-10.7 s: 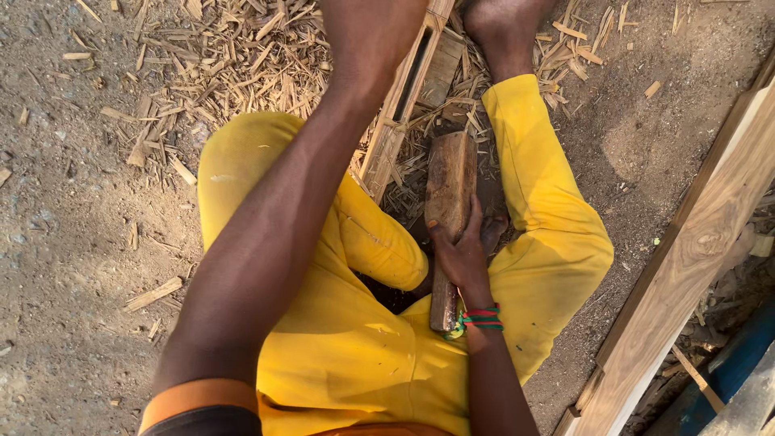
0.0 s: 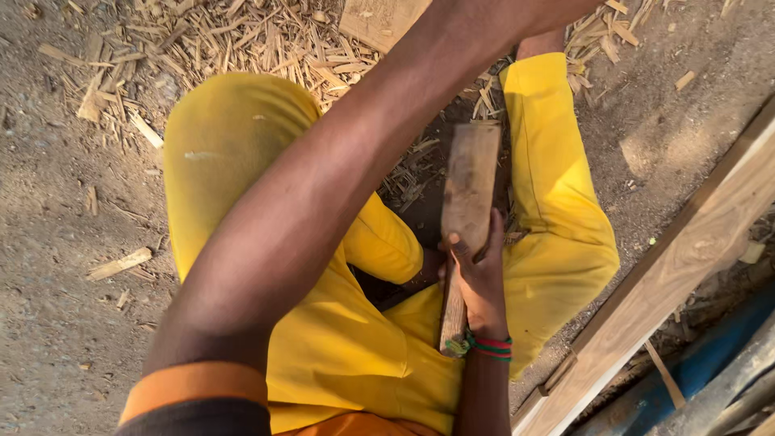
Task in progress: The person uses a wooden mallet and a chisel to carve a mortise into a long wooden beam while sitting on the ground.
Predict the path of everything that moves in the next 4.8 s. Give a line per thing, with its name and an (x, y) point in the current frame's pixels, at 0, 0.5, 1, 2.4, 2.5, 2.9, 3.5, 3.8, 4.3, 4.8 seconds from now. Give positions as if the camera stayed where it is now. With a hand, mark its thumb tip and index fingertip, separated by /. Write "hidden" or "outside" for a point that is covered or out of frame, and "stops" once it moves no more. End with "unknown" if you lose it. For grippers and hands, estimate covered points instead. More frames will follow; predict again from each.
wooden mallet: (467, 220) (467, 227) (442, 308) (453, 208) (454, 206) (516, 186) (571, 86) (566, 100) (545, 116) (621, 142)
chisel with metal-ringed wooden handle: hidden outside outside outside outside outside (433, 79) (437, 77) (453, 42) outside
right hand: (455, 232)/(494, 202) (459, 219)/(475, 205) (441, 236)/(468, 221) (448, 205)/(472, 189) (448, 206)/(474, 189) (489, 221)/(554, 184) (514, 150)/(676, 2) (540, 159)/(700, 38) (520, 166)/(669, 76) (536, 167)/(649, 115)

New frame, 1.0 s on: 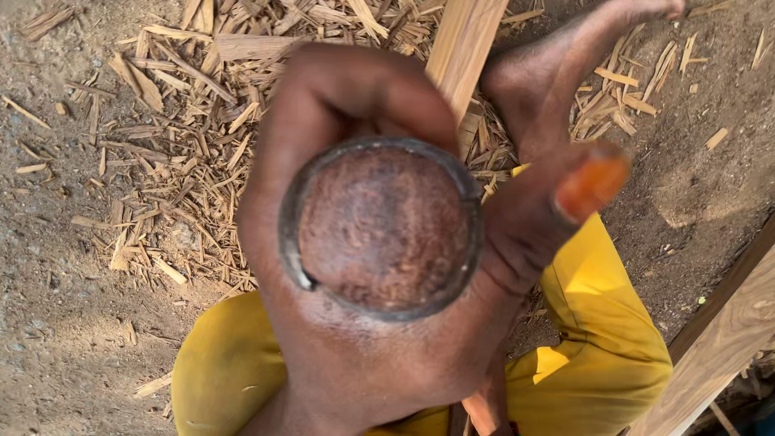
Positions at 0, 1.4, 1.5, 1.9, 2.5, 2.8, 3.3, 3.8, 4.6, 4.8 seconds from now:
wooden mallet: (460, 419) (467, 308) (467, 306) (523, 340) outside outside outside outside outside outside
chisel with metal-ringed wooden handle: (381, 230) (447, 202) (446, 198) (436, 213) (416, 254) (422, 245) (432, 226) (446, 202) (447, 233) (459, 228)
left hand: (599, 246)/(497, 190) (545, 219)/(497, 204) (540, 215)/(496, 202) (515, 220)/(489, 220) (484, 204)/(471, 150) (490, 200)/(473, 160) (495, 210)/(472, 148) (512, 244)/(488, 175) (518, 261)/(493, 223) (510, 240)/(485, 236)
right hand: (456, 335)/(487, 310) (458, 318)/(488, 281) (458, 318)/(490, 281) (494, 381)/(569, 329) outside outside outside outside outside outside

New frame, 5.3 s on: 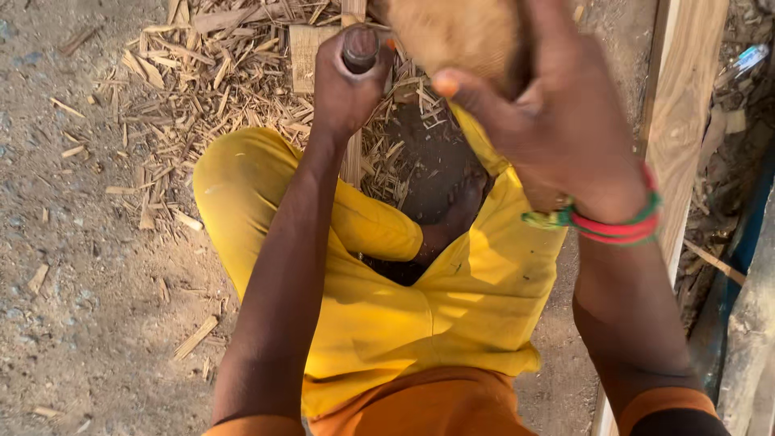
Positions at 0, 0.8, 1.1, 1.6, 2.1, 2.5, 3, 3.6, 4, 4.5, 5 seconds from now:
wooden mallet: (475, 48) (454, 161) outside (450, 168) (424, 168) (430, 181) (438, 193) (444, 190) (442, 197) (579, 103) (633, 196)
chisel with metal-ringed wooden handle: (360, 52) (360, 56) (359, 49) (358, 41) (359, 152) (305, 28) (263, 4) (294, 1) (404, 47) (432, 90) (430, 94)
left hand: (390, 45)/(387, 49) (390, 56)/(386, 70) (390, 62)/(385, 69) (393, 44)/(385, 55) (377, 101)/(371, 135) outside/(336, 48) outside/(308, 9) outside/(330, 12) (431, 16)/(408, 47) (485, 58)/(481, 47) (494, 89)/(487, 53)
right hand: (439, 93)/outside (446, 183)/(484, 133) (415, 112)/outside (441, 187)/(470, 147) (415, 186)/(443, 147) (421, 193)/(447, 161) (428, 189)/(459, 195) (431, 195)/(450, 196) (428, 193)/(445, 181) (547, 153)/(577, 133) (618, 117)/(675, 80)

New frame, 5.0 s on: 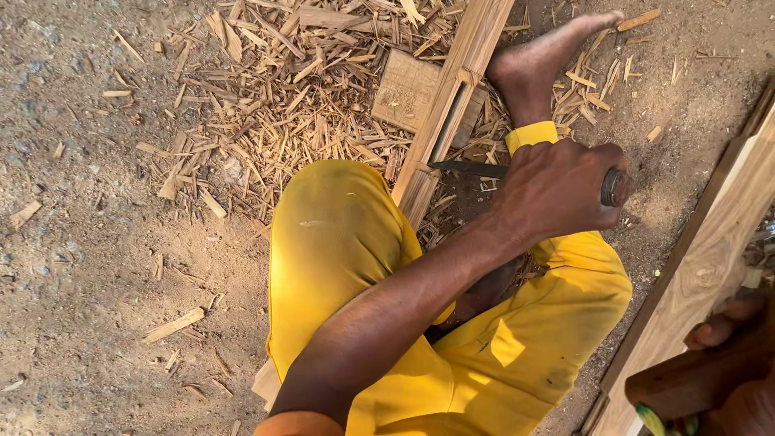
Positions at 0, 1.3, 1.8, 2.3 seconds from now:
wooden mallet: (708, 378) (590, 192) (578, 181) (561, 170)
left hand: (607, 208)/(614, 171) (563, 160)/(560, 125) (550, 154)/(538, 117) (535, 158)/(539, 113)
right hand: (735, 314)/outside (564, 223)/(695, 163) (557, 197)/(653, 146) (540, 199)/(641, 130)

